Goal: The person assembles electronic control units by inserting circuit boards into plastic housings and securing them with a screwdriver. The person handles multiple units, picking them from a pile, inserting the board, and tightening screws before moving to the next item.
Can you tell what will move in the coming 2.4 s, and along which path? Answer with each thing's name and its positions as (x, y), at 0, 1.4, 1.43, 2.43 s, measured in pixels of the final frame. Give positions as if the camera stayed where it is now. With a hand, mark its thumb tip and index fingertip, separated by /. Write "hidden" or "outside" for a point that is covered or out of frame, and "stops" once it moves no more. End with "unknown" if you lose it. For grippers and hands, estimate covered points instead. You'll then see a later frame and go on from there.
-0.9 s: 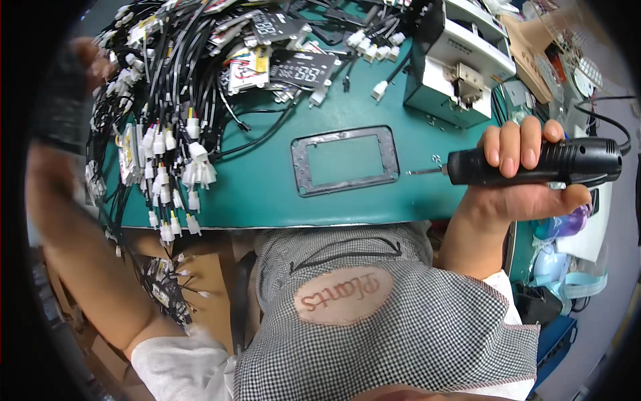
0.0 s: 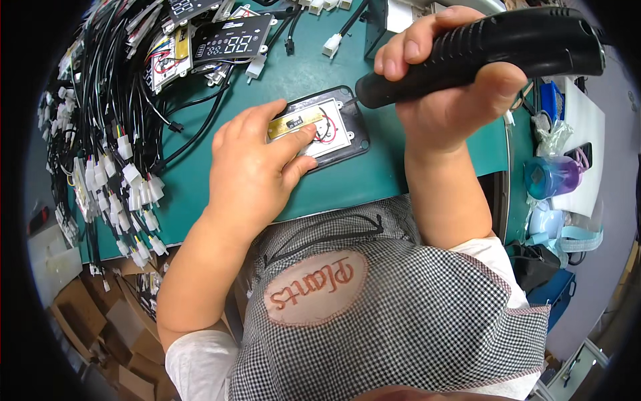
black electric screwdriver: (481, 52) (496, 93) (501, 96) (517, 150)
white circuit board with wires: (311, 130) (310, 132) (309, 132) (290, 136)
left hand: (305, 165)/(310, 132) (310, 160)/(309, 116) (317, 158)/(314, 119) (341, 164)/(348, 179)
right hand: (548, 119)/(451, 16) (582, 170)/(513, 40) (586, 173)/(522, 43) (594, 239)/(578, 112)

